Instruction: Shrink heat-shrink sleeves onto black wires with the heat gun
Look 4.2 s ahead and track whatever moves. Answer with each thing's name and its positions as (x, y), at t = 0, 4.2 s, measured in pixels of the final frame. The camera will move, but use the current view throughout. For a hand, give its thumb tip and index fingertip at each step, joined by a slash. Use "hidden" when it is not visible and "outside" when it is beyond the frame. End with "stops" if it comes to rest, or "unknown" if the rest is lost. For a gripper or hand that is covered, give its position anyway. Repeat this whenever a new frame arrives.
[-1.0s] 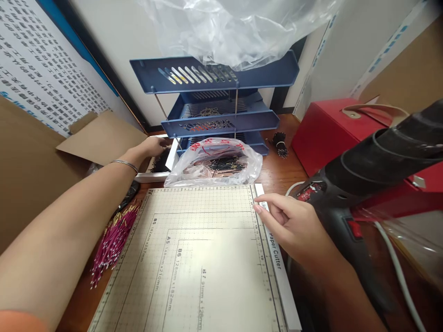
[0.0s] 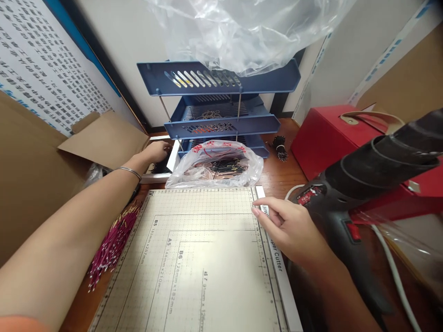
right hand: (255, 208)/(252, 210) (226, 209)/(226, 209)

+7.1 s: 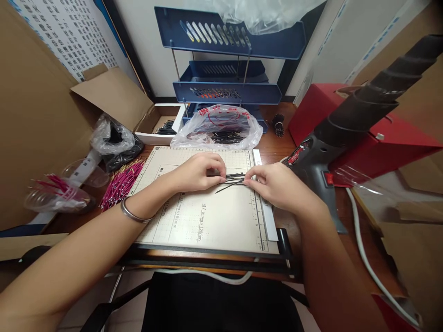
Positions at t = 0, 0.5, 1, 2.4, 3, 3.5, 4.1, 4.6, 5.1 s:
single black wire: hidden (238, 165) (234, 165) (231, 171) (232, 171) (225, 132) hidden hidden hidden
left hand: (224, 178)/(223, 182) (224, 178)/(221, 183) (223, 173)/(224, 179) (223, 175)/(223, 178) (227, 171)/(225, 171) (230, 170)/(227, 164) (232, 197)/(231, 174) (227, 179)/(230, 175) (229, 178)/(229, 176)
right hand: (248, 181)/(243, 186) (256, 167)/(255, 171) (248, 166)/(247, 169) (239, 175)/(237, 178) (238, 174)/(235, 177) (236, 134)/(234, 136) (230, 126)/(228, 127) (244, 163)/(250, 142) (241, 178)/(245, 149)

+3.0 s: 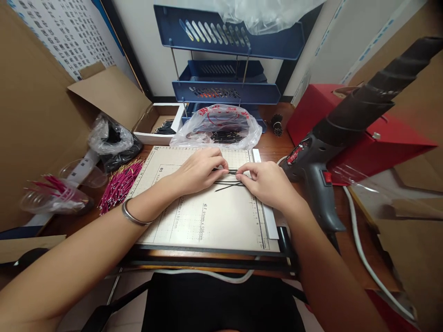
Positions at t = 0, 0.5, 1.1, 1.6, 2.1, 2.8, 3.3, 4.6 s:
bunch of black wires: (228, 184) (229, 177) (230, 178) (231, 177) (227, 175) (233, 176) (235, 175) (229, 175)
single black wire: (233, 171) (224, 131) hidden hidden hidden hidden hidden hidden
left hand: (227, 170)/(225, 170) (231, 169)/(227, 164) (233, 196)/(231, 174) (228, 179)/(230, 175) (230, 177)/(229, 175) (233, 185)/(231, 182) (234, 189)/(235, 179) (224, 184)/(211, 178)
right hand: (239, 174)/(235, 177) (235, 134)/(234, 136) (230, 126)/(228, 126) (245, 163)/(250, 141) (241, 177)/(244, 149) (242, 175)/(243, 150) stops

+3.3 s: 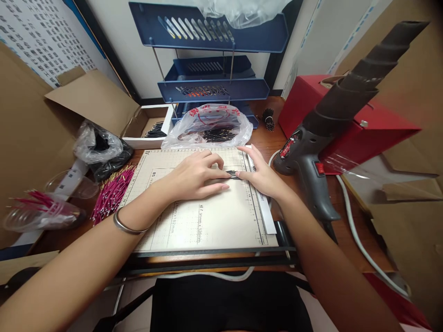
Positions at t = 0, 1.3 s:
left hand: (230, 189)/(230, 178) (219, 185)/(205, 180)

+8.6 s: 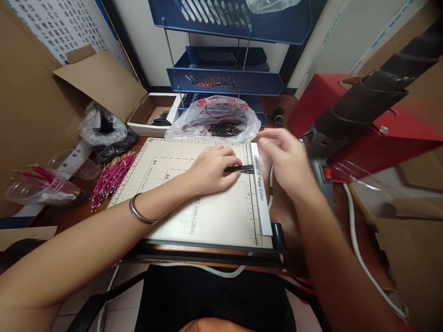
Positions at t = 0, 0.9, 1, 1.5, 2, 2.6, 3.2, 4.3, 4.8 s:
left hand: (239, 172)/(240, 168) (235, 173)/(238, 168) (233, 171)/(236, 167) (223, 166)/(229, 166) (223, 166)/(226, 166) stops
right hand: (259, 141)/(254, 138) (247, 164)/(248, 167) stops

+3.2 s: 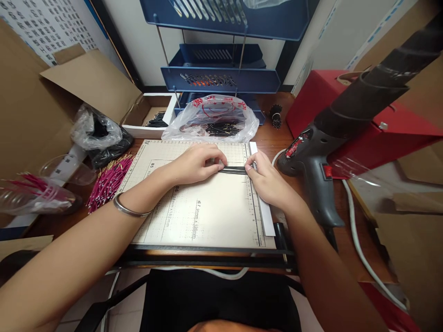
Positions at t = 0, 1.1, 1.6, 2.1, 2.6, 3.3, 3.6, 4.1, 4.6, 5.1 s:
bunch of black wires: (233, 170) (234, 169) (234, 168) (237, 170) (236, 168) (238, 169) (238, 170) (238, 173) (236, 182) (237, 182)
left hand: (221, 165)/(225, 167) (224, 166)/(224, 166) (224, 166)/(224, 167) (225, 165)/(224, 166) (224, 168)/(224, 166) (225, 167)/(224, 167) (230, 169)/(229, 165) (229, 169)/(228, 171) (231, 178)/(227, 181) (230, 174)/(229, 176)
right hand: (248, 164)/(248, 168) (248, 165)/(248, 168) (248, 163)/(248, 167) (255, 160)/(255, 156) (247, 170)/(250, 159) (254, 166)/(252, 157) (252, 165)/(250, 162) (250, 170)/(250, 171) (251, 175)/(250, 174) (249, 158)/(253, 145)

